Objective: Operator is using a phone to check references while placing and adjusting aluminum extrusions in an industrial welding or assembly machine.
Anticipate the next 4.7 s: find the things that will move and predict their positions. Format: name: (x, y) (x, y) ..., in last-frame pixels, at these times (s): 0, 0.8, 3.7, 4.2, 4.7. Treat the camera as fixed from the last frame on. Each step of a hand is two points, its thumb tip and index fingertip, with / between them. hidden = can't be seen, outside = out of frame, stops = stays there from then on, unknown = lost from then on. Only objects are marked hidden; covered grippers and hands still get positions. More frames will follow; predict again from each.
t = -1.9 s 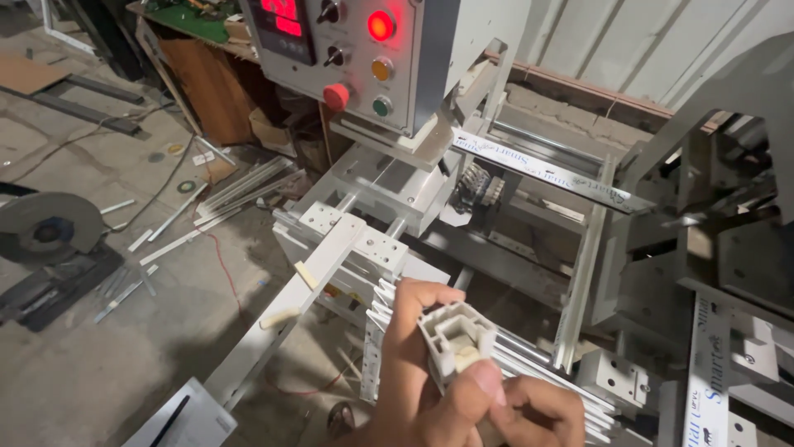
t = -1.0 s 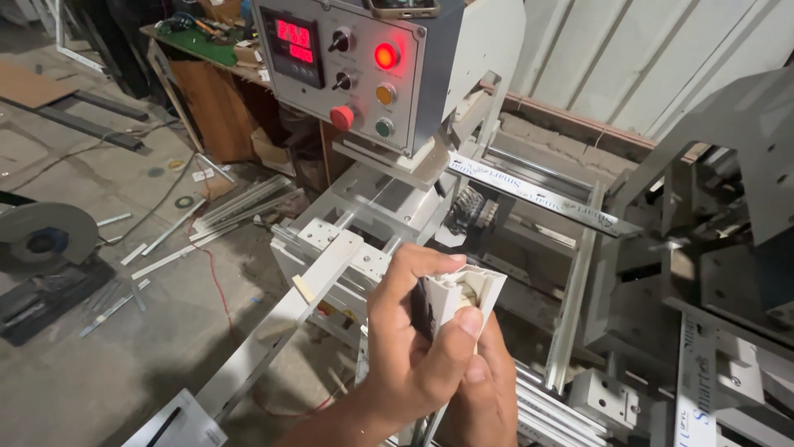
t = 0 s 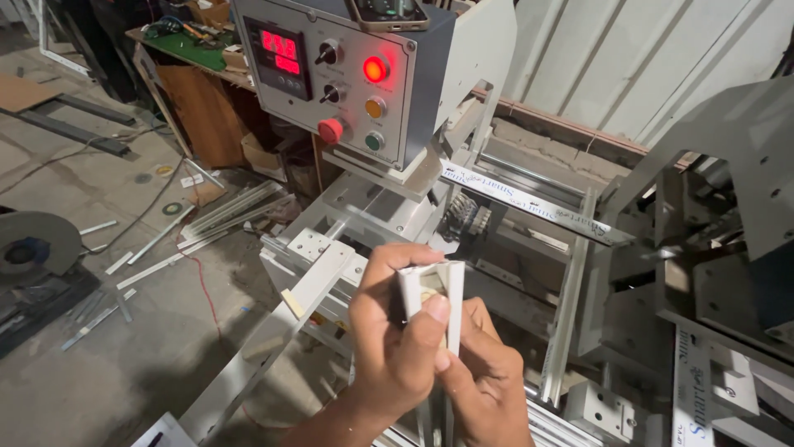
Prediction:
short white mitred profile with printed film: (533, 206) (533, 206) (349, 261) (348, 268) (336, 253)
long white mitred profile with printed film: hidden hidden hidden (128, 433) (159, 277)
small cream insert block: (432, 299) (426, 332) hidden hidden hidden
left hand: (437, 301)/(437, 263) (431, 347)/(434, 299) unknown
right hand: (434, 353)/(430, 306) (428, 380)/(428, 322) (387, 211)/(392, 206) (388, 227)/(370, 206) (364, 446)/(353, 402)

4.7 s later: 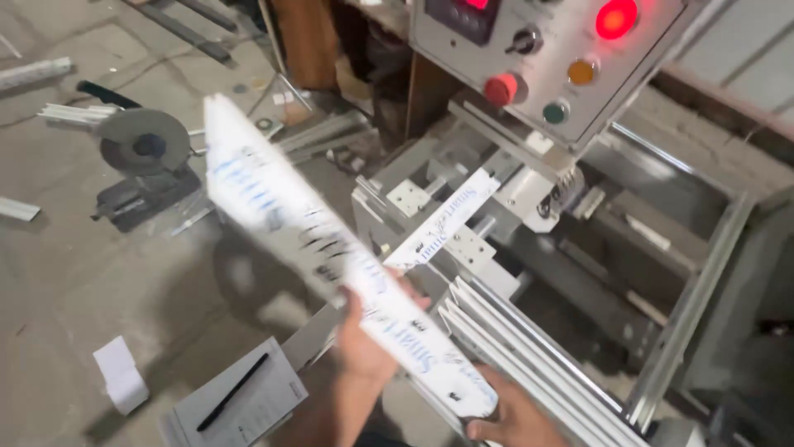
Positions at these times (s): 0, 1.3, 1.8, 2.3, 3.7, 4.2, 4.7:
long white mitred profile with printed film: (347, 261) (685, 241) (703, 217) (715, 209) (710, 214) stops
black smartphone in a beige case: hidden hidden hidden hidden outside outside (553, 258)
small cream insert block: (364, 297) (364, 297) (364, 297) (364, 297) hidden hidden (445, 338)
right hand: (465, 436)/(452, 384) (667, 259)/(688, 227) (696, 218)/(706, 213) (670, 215)/(703, 194) (416, 255)/(399, 230) outside (521, 277)/(628, 235)

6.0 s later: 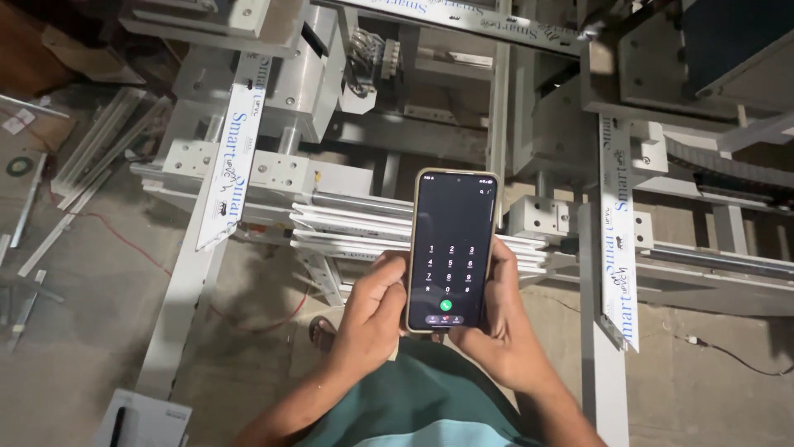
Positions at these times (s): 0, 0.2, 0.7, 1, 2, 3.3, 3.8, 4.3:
black smartphone in a beige case: (452, 252) (454, 255) (454, 260) (449, 261) (437, 264) (433, 260) (382, 227) outside
left hand: (406, 281)/(434, 275) (404, 287)/(433, 281) (412, 293)/(435, 282) (409, 293)/(429, 286) (396, 300)/(416, 291) (385, 292)/(401, 278) (329, 280)/(349, 255) (276, 264)/(274, 246)
right hand: (455, 329)/(476, 232) (454, 327)/(475, 236) (469, 277)/(472, 240) (505, 265)/(466, 239) (457, 286)/(449, 248) (424, 294)/(439, 247) (402, 226)/(383, 194) outside

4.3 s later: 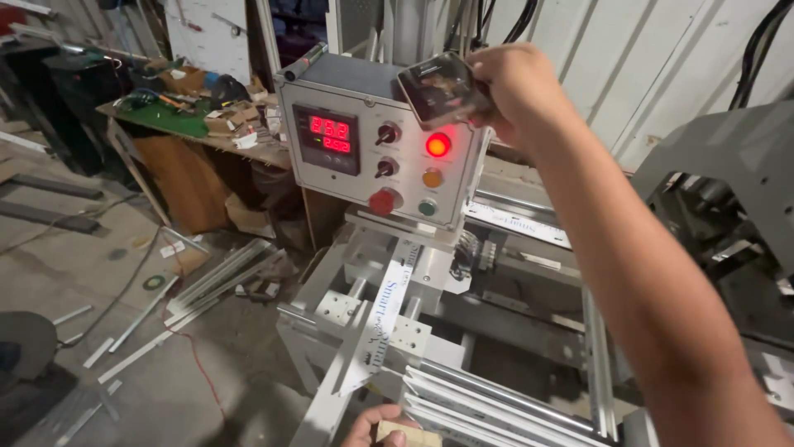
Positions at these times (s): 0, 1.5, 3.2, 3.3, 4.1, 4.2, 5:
long white mitred profile with printed film: hidden hidden (569, 425) (563, 424) (570, 442) (567, 442) outside
small cream insert block: (395, 431) (505, 418) hidden hidden hidden hidden hidden
small cream insert block: (419, 438) outside hidden hidden hidden hidden (653, 436)
left hand: (400, 431)/(395, 411) (519, 428)/(515, 414) (558, 348)/(558, 355) (567, 355)/(571, 359) (589, 442)/(572, 381) (585, 444)/(571, 385) outside/(570, 385)
right hand: (484, 71)/(460, 73) outside/(546, 437) unknown

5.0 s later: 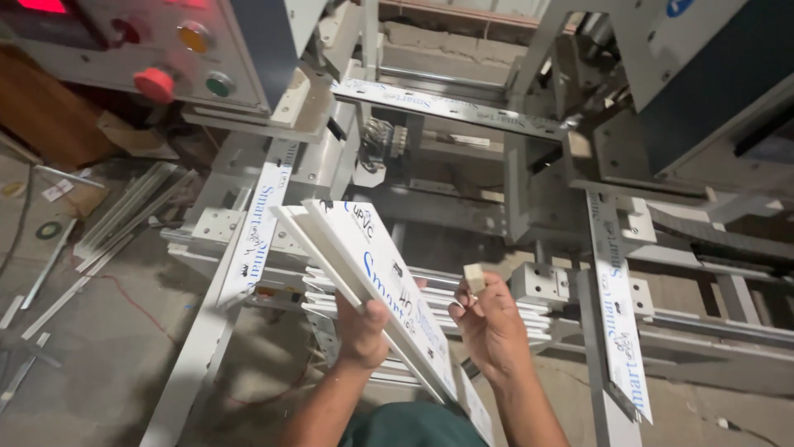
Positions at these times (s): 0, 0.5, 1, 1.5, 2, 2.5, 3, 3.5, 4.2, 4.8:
long white mitred profile with printed film: (387, 304) (429, 291) (414, 294) (412, 297) (424, 290) (423, 290) (426, 292) (433, 297) (418, 303) (414, 309)
small cream insert block: (474, 277) (480, 317) (436, 299) (435, 311) (435, 293) (432, 296) (437, 298) (443, 291) (427, 303) (424, 296)
left hand: (372, 311)/(381, 251) (450, 319)/(418, 274) (449, 325)/(422, 275) (451, 327)/(425, 272) (452, 330)/(437, 284) (452, 329)/(437, 291) (450, 334)/(437, 286) (461, 340)/(443, 292) (447, 345)/(430, 291) (441, 343)/(420, 295)
right hand: (476, 291)/(475, 290) (500, 339)/(484, 322) (455, 327)/(463, 329) (428, 341)/(459, 297) (414, 330)/(441, 287) (418, 329)/(440, 292) (418, 329)/(477, 239) (438, 307)/(431, 236) (421, 326)/(416, 247) (424, 316)/(411, 245)

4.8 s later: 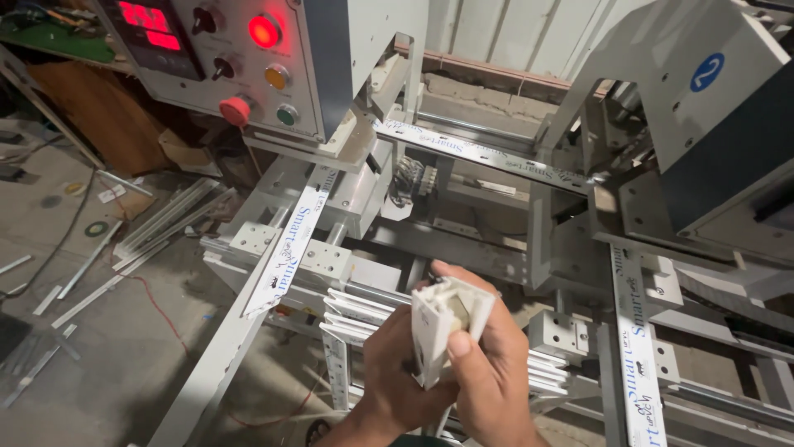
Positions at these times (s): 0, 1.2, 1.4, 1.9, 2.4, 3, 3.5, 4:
long white mitred profile with printed film: (447, 329) (452, 209) (384, 200) (289, 364) (366, 337) (390, 338) (370, 334) (395, 331)
small cream insert block: hidden (273, 304) (292, 301) (341, 293) (438, 309) (422, 358) (373, 336) (398, 335)
left hand: (467, 368)/(452, 318) (267, 269)/(268, 251) (440, 249)/(359, 134) (282, 418)/(329, 338) (383, 379)/(385, 313) (423, 386)/(421, 333) (386, 341)/(361, 298) (403, 333)/(377, 296)
right hand: (458, 332)/(450, 270) (366, 291)/(338, 272) (372, 330)/(340, 314) (385, 333)/(384, 293) (432, 319)/(438, 292) (415, 382)/(432, 352) (386, 393)/(392, 366) (421, 377)/(390, 343)

